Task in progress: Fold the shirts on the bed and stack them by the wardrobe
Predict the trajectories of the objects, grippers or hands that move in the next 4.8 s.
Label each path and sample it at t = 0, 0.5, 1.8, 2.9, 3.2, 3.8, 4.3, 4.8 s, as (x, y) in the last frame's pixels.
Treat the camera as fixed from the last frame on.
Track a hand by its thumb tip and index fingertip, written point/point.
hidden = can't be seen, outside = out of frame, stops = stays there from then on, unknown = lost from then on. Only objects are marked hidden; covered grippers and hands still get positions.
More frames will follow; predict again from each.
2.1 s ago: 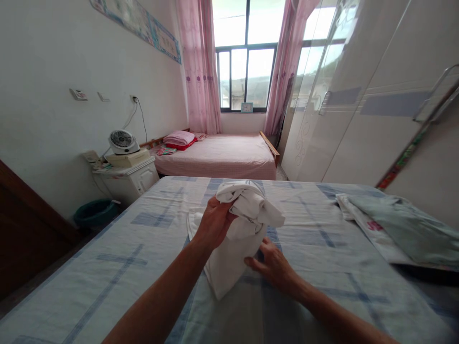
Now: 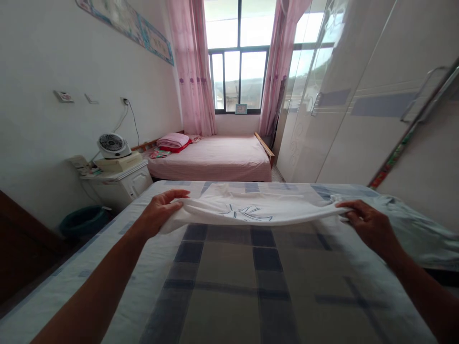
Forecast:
white T-shirt with blue bow print: (258, 208) (261, 246) (253, 224) (255, 226) (253, 223) (253, 222) (254, 236) (249, 238)
left hand: (185, 205)/(189, 197) (192, 210)/(190, 214) (176, 239)/(167, 248) (181, 253)/(178, 256) (175, 242)/(176, 242) (170, 243)/(170, 239) (157, 271)/(150, 273) (208, 223)/(210, 212)

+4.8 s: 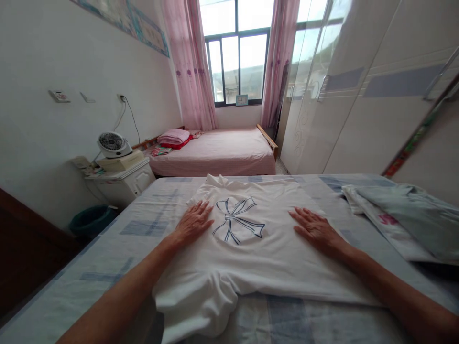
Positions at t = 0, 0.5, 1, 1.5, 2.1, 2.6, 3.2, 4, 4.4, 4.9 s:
white T-shirt with blue bow print: (256, 235) (256, 235) (252, 231) (253, 229) (254, 229) (255, 190) (263, 212) (262, 220) stops
left hand: (211, 220)/(213, 209) (231, 193)/(233, 191) (201, 188)/(200, 190) (206, 198)/(200, 201) (198, 195)/(193, 185) unknown
right hand: (296, 225)/(291, 212) (259, 194)/(256, 187) (293, 182)/(297, 180) unknown

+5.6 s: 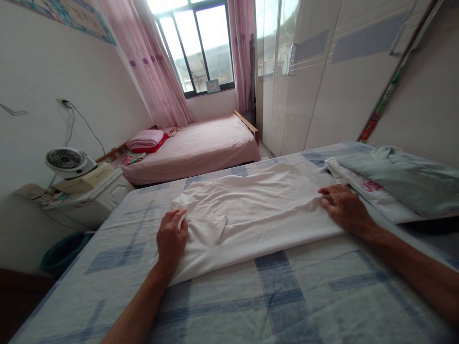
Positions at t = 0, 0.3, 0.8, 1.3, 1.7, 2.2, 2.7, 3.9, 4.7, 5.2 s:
left hand: (185, 219)/(188, 210) (204, 230)/(210, 222) (204, 224)/(210, 215) (197, 187)/(193, 187) (195, 183)/(194, 183) (184, 190)/(182, 189) (181, 223)/(188, 222) (195, 223)/(194, 210) (161, 235)/(162, 246) (178, 235)/(176, 242)
right hand: (323, 199)/(319, 194) (319, 201)/(315, 202) (300, 201)/(294, 197) (283, 165)/(277, 165) (286, 164)/(285, 164) (306, 167)/(305, 166) (325, 190)/(321, 188) (292, 194)/(291, 183) (302, 207)/(299, 195) (295, 208)/(290, 194)

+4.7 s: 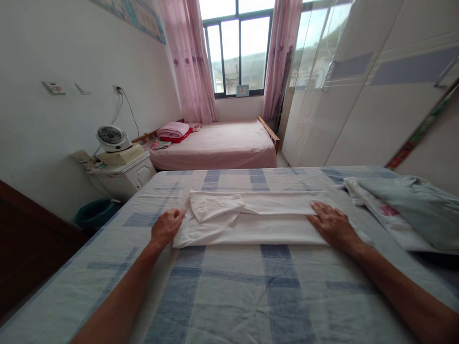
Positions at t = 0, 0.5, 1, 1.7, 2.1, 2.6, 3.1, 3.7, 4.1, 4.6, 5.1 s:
white T-shirt with blue bow print: (258, 218) (262, 218) (262, 217) (267, 216) (310, 215) (315, 214) (315, 214) (315, 214) (315, 214) (309, 214) (309, 214)
left hand: (185, 210)/(183, 220) (201, 212)/(197, 219) (202, 208)/(198, 219) (219, 197)/(216, 192) (315, 182)/(309, 178) (297, 229)/(295, 211) (305, 246)/(308, 228) (302, 239)/(303, 223) (302, 244)/(303, 223) (303, 243)/(304, 224) (265, 234)/(275, 224)
right hand: (312, 216)/(311, 205) (306, 215)/(303, 202) (248, 230)/(243, 215) (327, 216)/(320, 208) (361, 203)/(343, 201) (345, 217)/(346, 201) (317, 224)/(312, 209) (367, 229)/(372, 232) (385, 235)/(381, 234) (345, 221)/(338, 216) (284, 248)/(281, 233)

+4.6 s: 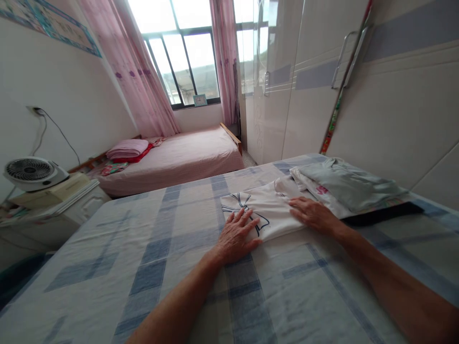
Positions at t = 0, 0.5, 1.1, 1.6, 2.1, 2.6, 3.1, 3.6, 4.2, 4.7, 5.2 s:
white T-shirt with blue bow print: (267, 208) (267, 208) (260, 203) (255, 208) (224, 181) (231, 226) (231, 226) (231, 226) (231, 226) (225, 226) (226, 229)
left hand: (261, 241)/(261, 221) (226, 243)/(235, 229) (232, 216)/(234, 208) (203, 166)/(205, 164) (191, 202)/(192, 202) (209, 234)/(211, 233) (247, 237)/(244, 220) (246, 236)/(243, 220) unknown
right hand: (291, 209)/(287, 205) (243, 252)/(239, 238) (253, 212)/(252, 211) (272, 152)/(270, 153) (261, 187)/(254, 186) (261, 218)/(248, 212) (236, 197)/(236, 189) (250, 225)/(250, 212) (270, 265)/(271, 255) (236, 242)/(242, 241) (240, 233)/(245, 230)

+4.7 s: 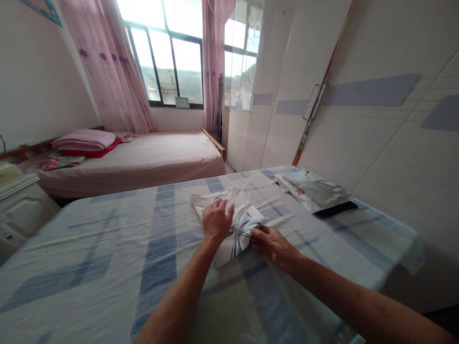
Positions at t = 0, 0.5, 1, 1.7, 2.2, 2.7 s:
white T-shirt with blue bow print: (228, 222) (229, 224) (256, 177) (315, 185) stops
left hand: (230, 207)/(226, 201) (187, 211)/(183, 208) stops
right hand: (250, 230)/(251, 229) (250, 222)/(252, 221) (269, 151)/(272, 148) (339, 187)/(343, 186) (335, 170)/(338, 162) unknown

